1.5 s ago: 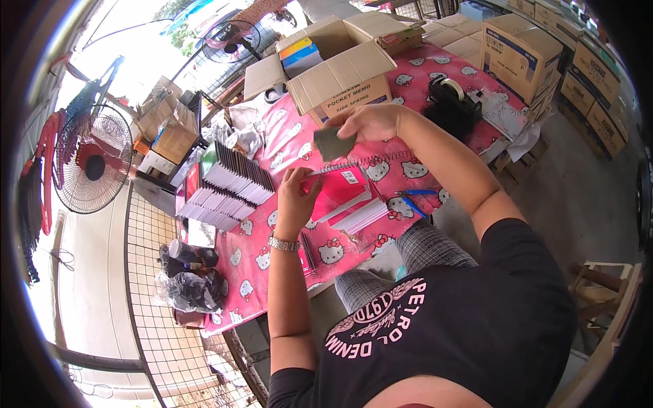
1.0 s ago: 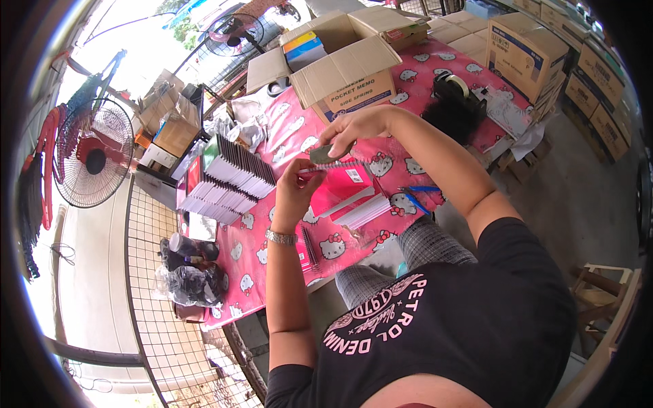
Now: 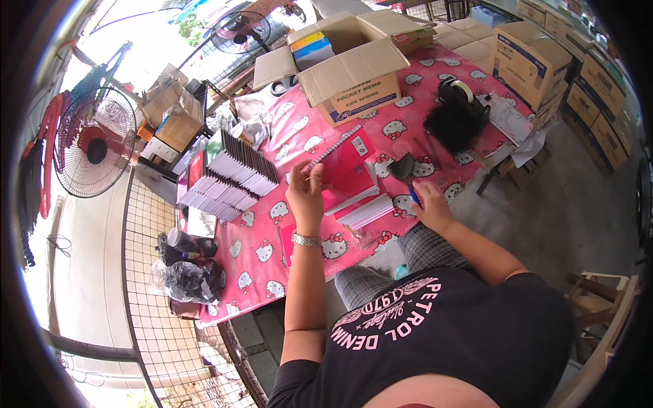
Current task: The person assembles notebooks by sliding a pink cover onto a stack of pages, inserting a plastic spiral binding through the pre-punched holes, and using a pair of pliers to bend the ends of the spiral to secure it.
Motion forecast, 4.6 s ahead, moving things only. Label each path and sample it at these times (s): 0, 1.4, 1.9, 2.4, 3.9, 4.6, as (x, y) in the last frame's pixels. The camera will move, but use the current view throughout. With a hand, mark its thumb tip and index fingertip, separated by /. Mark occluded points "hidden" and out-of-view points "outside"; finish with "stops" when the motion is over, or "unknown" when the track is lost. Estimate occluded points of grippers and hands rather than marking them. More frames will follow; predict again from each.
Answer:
pink notebook: (344, 160) (302, 231) (313, 246) stops
pink notebook: (352, 186) (352, 186) (355, 178) (355, 177) (360, 174) (351, 180)
black spiral coil: (335, 146) hidden (313, 244) stops
black spiral coil: hidden hidden (397, 126) (364, 155) (374, 159) (401, 170)
left hand: (317, 166)/(312, 164) (305, 219)/(297, 209) (340, 185)/(342, 176) (344, 167)/(337, 162) (355, 167)/(349, 158) (350, 176)/(339, 164)
right hand: (407, 206)/(411, 180) (426, 152)/(428, 145) (401, 140)/(392, 125) (361, 155)/(350, 149) (371, 162)/(358, 143) (387, 170)/(386, 154)

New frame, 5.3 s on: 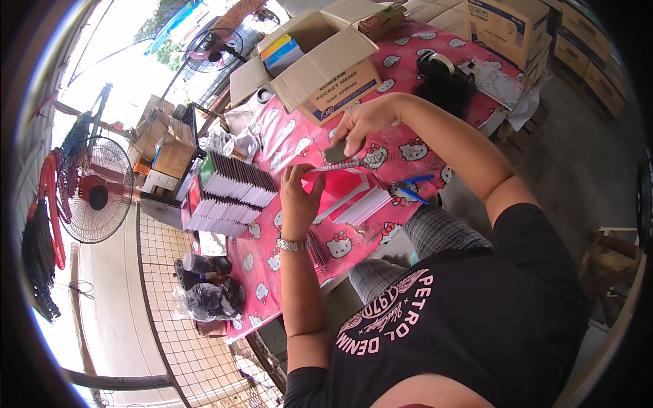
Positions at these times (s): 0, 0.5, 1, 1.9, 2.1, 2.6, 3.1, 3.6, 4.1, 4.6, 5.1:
dark green rubber pad: (340, 151) (321, 141) (317, 151) (395, 154) stops
blue-handled pliers: (411, 188) (411, 188) (411, 188) (331, 193) (326, 199) (407, 187) stops
pink notebook: (336, 183) (339, 175) (337, 179) (330, 159) (325, 161) (271, 247) (289, 246) stops
black spiral coil: (362, 160) (355, 149) (341, 157) (323, 152) (321, 156) (273, 245) (292, 248) (318, 251) hidden hidden hidden
black spiral coil: hidden hidden hidden hidden hidden hidden hidden (422, 113) (351, 155) (351, 151) (353, 159)
left hand: (322, 178)/(313, 168) (322, 171)/(313, 163) (319, 172)/(310, 164) (310, 179)/(311, 174) (309, 185)/(307, 178) (268, 242)/(269, 236) (326, 198)/(317, 185) (338, 192)/(339, 185) (332, 175)/(327, 168) stops
right hand: (346, 142)/(325, 146) (334, 143)/(320, 144) (329, 149)/(320, 150) (343, 199)/(332, 169) (339, 203)/(328, 180) (413, 191)/(407, 170) (431, 123)/(431, 121) (421, 120)/(420, 119) (350, 156)/(340, 151) (350, 149)/(339, 147) (351, 159)/(339, 158)

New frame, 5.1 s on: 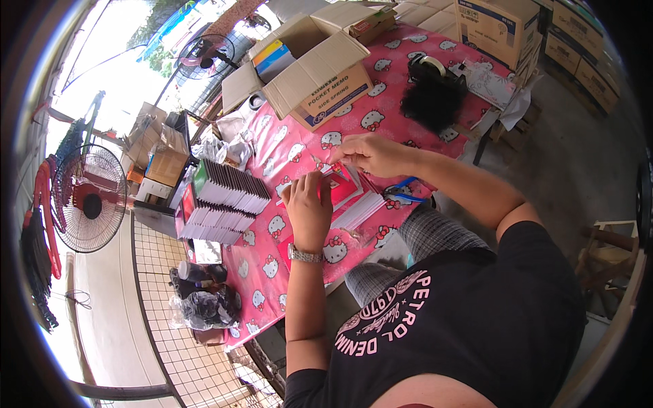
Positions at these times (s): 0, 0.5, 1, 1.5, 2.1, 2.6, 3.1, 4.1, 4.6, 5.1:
dark green rubber pad: (389, 157) (389, 157) (389, 157) (389, 157) (389, 157) (389, 157) (389, 157) (344, 141) (332, 154) (322, 144)
black spiral coil: (347, 163) (347, 172) (347, 177) (346, 175) (347, 178) (342, 152) (344, 151) (356, 163) (350, 163) (344, 161)
left hand: (327, 179)/(321, 175) (329, 185)/(326, 177) (327, 188)/(325, 180) (325, 186)/(324, 176) (331, 188)/(328, 181) (328, 161)/(322, 156) (334, 164)/(327, 152) (336, 176)/(320, 167) (330, 178)/(316, 169) (315, 176)/(307, 168)
right hand: (344, 163)/(333, 162) (348, 167)/(334, 168) (357, 170)/(337, 175) (359, 170)/(339, 173) (360, 178)/(340, 180) (349, 148)/(334, 149) (342, 155)/(333, 141) (345, 136)/(325, 141) (338, 160)/(325, 161) (325, 156)/(310, 156)

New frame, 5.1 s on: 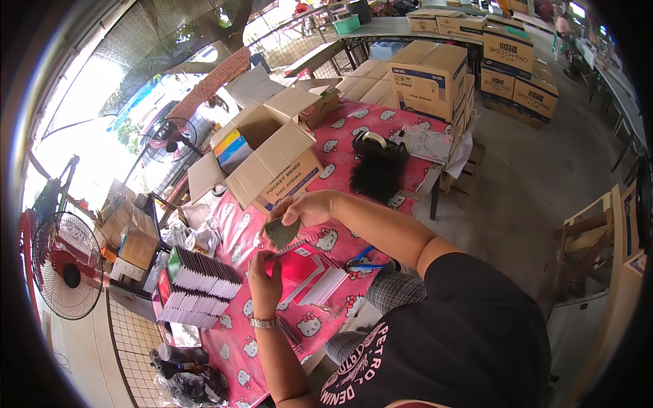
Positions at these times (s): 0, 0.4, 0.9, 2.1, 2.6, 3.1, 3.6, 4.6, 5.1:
dark green rubber pad: (282, 231) (272, 236) (339, 230) (339, 230) (339, 230) (339, 230) (339, 230) (339, 230) hidden
blue-handled pliers: (360, 261) (360, 261) (347, 268) (236, 307) (334, 270) (348, 261) stops
pink notebook: (296, 265) (292, 270) (278, 246) (263, 257) (275, 333) (260, 324) stops
black spiral coil: (302, 243) (286, 250) (269, 237) (263, 252) (285, 328) stops
black spiral coil: hidden hidden hidden hidden hidden hidden (354, 178) (300, 241) (301, 236)
left hand: (279, 258)/(272, 252) (272, 263)/(267, 256) (261, 258)/(263, 259) (264, 278)/(255, 269) (273, 348)/(264, 349) (307, 280)/(303, 270) (304, 274)/(302, 267) (278, 260)/(276, 249) (287, 257)/(282, 251)
right hand: (286, 241)/(273, 241) (278, 244)/(268, 246) (353, 265)/(347, 242) (292, 285)/(284, 276) (359, 256)/(360, 249) (365, 194)/(366, 191) (354, 185)/(351, 182) (301, 240)/(303, 218) (302, 238)/(292, 237)

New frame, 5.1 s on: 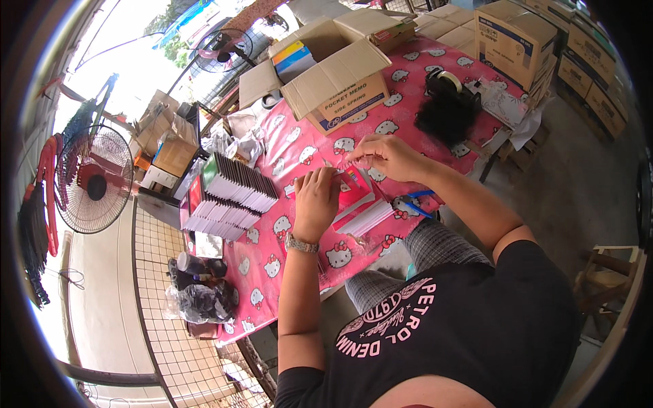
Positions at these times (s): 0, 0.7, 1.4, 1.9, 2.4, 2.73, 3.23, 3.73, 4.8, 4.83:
dark green rubber pad: hidden hidden (373, 143) (363, 143) (356, 160) (342, 146) (330, 161) (396, 168) stops
blue-handled pliers: (414, 201) (414, 201) (414, 201) (414, 201) (414, 201) (414, 201) (414, 201) (414, 201) (340, 203) (344, 201)
pink notebook: (342, 187) (347, 187) (347, 188) (343, 192) (343, 190) (342, 189) (344, 189) (336, 177) (318, 178) (311, 182)
black spiral coil: (359, 160) (355, 174) (372, 174) (375, 171) (366, 169) (357, 165) (341, 171) (327, 164) (321, 172) (313, 176)
left hand: (337, 179)/(334, 172) (348, 185)/(340, 174) (348, 187)/(332, 178) (343, 189)/(326, 181) (342, 184)/(325, 177) (326, 186)/(315, 177) (325, 185)/(314, 176) (310, 183)/(307, 178) (298, 202)/(295, 196) (290, 208)/(285, 203)
right hand: (359, 162)/(349, 159) (356, 175)/(348, 165) (386, 151)/(381, 147) (366, 137)/(348, 142) (362, 153)/(342, 156) (344, 148)/(328, 154) (330, 155)/(316, 158) (396, 184)/(397, 159) (342, 205)/(337, 192) (348, 202)/(342, 186)

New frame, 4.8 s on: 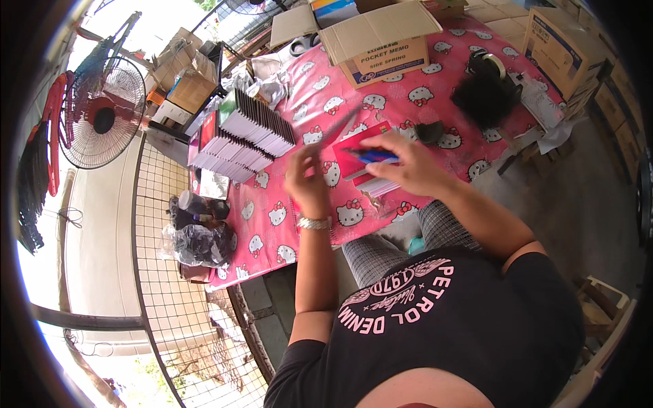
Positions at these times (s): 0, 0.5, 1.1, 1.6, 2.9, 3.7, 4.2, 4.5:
dark green rubber pad: (430, 133) (430, 133) (430, 133) hidden hidden (392, 106) (432, 119) (453, 139)
blue-handled pliers: (373, 156) (438, 173) stops
pink notebook: (339, 130) (305, 219) (334, 219) (334, 219) hidden hidden hidden hidden
pink notebook: (361, 146) (361, 146) (378, 139) (383, 138) (396, 138) (387, 140) (402, 135) (389, 144)
black spiral coil: (341, 124) (313, 214) (333, 222) hidden hidden hidden hidden hidden
black spiral coil: hidden hidden hidden (400, 120) (417, 129) (411, 132) (425, 116) (398, 126)
left hand: (309, 155)/(305, 148) (297, 192)/(295, 188) (373, 162)/(376, 155) (357, 141)/(359, 127) (370, 135)/(369, 126) (381, 142)/(363, 127) (377, 129)/(368, 118) (367, 139)/(360, 128)
right hand: (375, 159)/(371, 141) (432, 139)/(434, 128) (458, 111)/(456, 107) (399, 117)/(391, 110) (407, 108)/(413, 95) (394, 109)/(375, 112) (413, 124)/(420, 105) (394, 124)/(399, 131)

